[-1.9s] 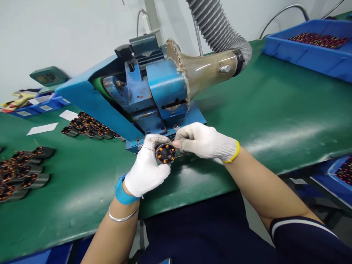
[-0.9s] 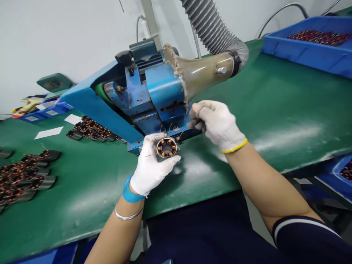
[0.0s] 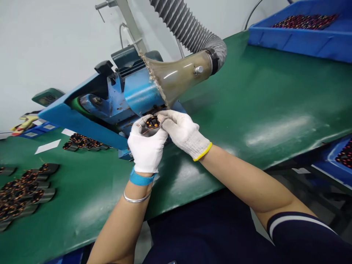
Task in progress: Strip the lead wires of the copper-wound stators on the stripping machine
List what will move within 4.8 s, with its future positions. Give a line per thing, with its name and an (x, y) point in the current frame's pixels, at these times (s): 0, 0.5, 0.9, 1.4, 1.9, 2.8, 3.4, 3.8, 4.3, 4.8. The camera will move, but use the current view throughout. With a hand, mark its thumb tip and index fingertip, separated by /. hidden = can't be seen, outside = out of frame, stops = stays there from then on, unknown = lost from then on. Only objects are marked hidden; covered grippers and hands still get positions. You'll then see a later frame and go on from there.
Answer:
copper-wound stator: (152, 123) (153, 124) (152, 139) (156, 136) (162, 150) (158, 123) (158, 120) (159, 132) (111, 196) (108, 197)
left hand: (165, 124)/(152, 116) (166, 123)/(152, 116) (167, 136)/(149, 125) (163, 144)/(154, 126) (169, 163)/(161, 139) (164, 128)/(157, 116) (167, 124)/(158, 113) (168, 139)/(155, 122) (118, 194)/(106, 186) (113, 202)/(100, 191)
right hand: (158, 117)/(152, 118) (160, 116)/(154, 117) (156, 131)/(154, 125) (151, 136)/(155, 126) (170, 109)/(171, 114) (151, 124)/(154, 117) (155, 120)/(156, 115) (153, 136)/(158, 122) (142, 167)/(143, 148) (144, 176)/(143, 164)

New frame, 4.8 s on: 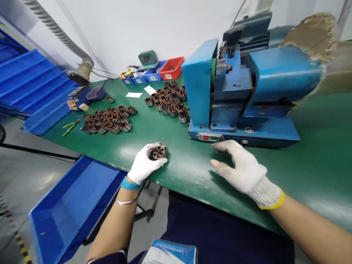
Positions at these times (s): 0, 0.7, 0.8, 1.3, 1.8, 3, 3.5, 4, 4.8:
copper-wound stator: (158, 153) (135, 122) (132, 118) (121, 103) stops
copper-wound stator: hidden hidden hidden hidden hidden (133, 144) (240, 146) (253, 136) (266, 123)
bunch of copper-wound stators: (168, 104) (168, 104) (168, 104) (168, 104) (170, 104) (169, 131) stops
left hand: (168, 160)/(160, 146) (155, 131)/(148, 122) (148, 124)/(142, 117) (142, 96)/(136, 96) (167, 90)/(163, 90) (136, 145)/(136, 134) (232, 138)/(240, 125) (216, 99)/(205, 118) (284, 140)/(257, 116)
right hand: (212, 159)/(212, 148) (206, 169)/(204, 161) (207, 168)/(204, 160) (204, 161)/(200, 153) (206, 156)/(198, 148) (207, 163)/(204, 153) (228, 157)/(231, 128) (241, 143)/(252, 117) (253, 130)/(270, 113)

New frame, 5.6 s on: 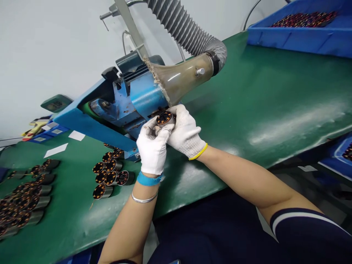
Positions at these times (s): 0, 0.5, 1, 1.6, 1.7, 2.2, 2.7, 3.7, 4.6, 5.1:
copper-wound stator: (164, 119) (156, 143) (146, 145) (154, 145) (153, 141) (161, 125) (166, 123) (145, 142) (149, 148) (140, 149)
left hand: (173, 123)/(160, 115) (169, 148)/(153, 132) (146, 162)/(149, 127) (169, 145)/(152, 131) (170, 146)/(150, 128) (169, 133)/(159, 119) (174, 133)/(161, 120) (160, 160)/(147, 129) (162, 154)/(151, 135) (152, 150)/(140, 136)
right hand: (158, 123)/(167, 112) (155, 148)/(152, 131) (149, 156)/(142, 133) (162, 118)/(165, 126) (148, 146)/(154, 132) (152, 131)/(156, 119) (155, 131)/(160, 118) (153, 148)/(146, 129) (165, 129)/(157, 119) (166, 124)/(161, 125)

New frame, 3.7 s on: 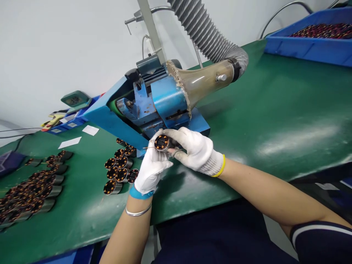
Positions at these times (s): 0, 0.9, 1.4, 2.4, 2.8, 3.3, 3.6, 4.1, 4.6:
copper-wound stator: (162, 143) (165, 149) (157, 149) (170, 146) (173, 134) (174, 126) (175, 124) (175, 133) (136, 219)
left hand: (176, 162)/(164, 131) (177, 156)/(167, 136) (167, 151)/(157, 137) (182, 146)/(164, 138) (185, 136)/(173, 125) (187, 125)/(177, 120) (189, 125)/(179, 121) (189, 137)/(177, 125) (149, 215)/(138, 200)
right hand: (169, 150)/(163, 131) (182, 132)/(175, 121) (184, 127)/(178, 127) (177, 130)/(180, 132) (176, 127)/(176, 125) (182, 122)/(175, 120) (181, 120)/(175, 118) (182, 131)/(177, 125) (168, 165)/(165, 162)

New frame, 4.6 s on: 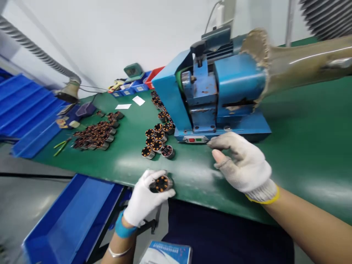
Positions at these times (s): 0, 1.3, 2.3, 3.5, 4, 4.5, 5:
copper-wound stator: (147, 153) (209, 143) (227, 112) (217, 135) (207, 131) (194, 130) (201, 136)
left hand: (171, 187)/(164, 171) (211, 150)/(199, 152) (250, 121)/(238, 113) (230, 147)/(218, 122) (222, 150)/(211, 112) (211, 135)/(201, 119) (213, 140)/(205, 123)
right hand: (213, 153)/(210, 148) (211, 152)/(206, 130) (222, 121)/(232, 107) (215, 138)/(219, 118) (213, 141)/(216, 121) (239, 118)/(244, 116) (219, 139)/(219, 120)

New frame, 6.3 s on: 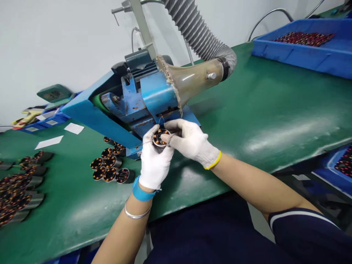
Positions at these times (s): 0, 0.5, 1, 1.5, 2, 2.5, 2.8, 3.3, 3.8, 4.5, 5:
copper-wound stator: (161, 138) (164, 124) (165, 123) (162, 144) (150, 137) (162, 142) (160, 142) (168, 123) (170, 123) (92, 210) hidden
left hand: (174, 140)/(157, 126) (176, 125)/(167, 119) (174, 130)/(166, 119) (176, 145)/(157, 134) (161, 144)/(147, 126) (173, 145)/(159, 130) (168, 143)/(154, 133) (166, 125)/(158, 119) (173, 124)/(161, 118) (106, 208)/(58, 219) (112, 178)/(99, 174)
right hand: (163, 135)/(165, 127) (166, 119)/(165, 117) (170, 120)/(165, 116) (160, 147)/(159, 132) (150, 157)/(154, 130) (173, 121)/(172, 128) (160, 133)/(165, 127) (156, 129)/(162, 118) (160, 128)/(164, 116) (151, 176)/(148, 155) (151, 176)/(151, 161)

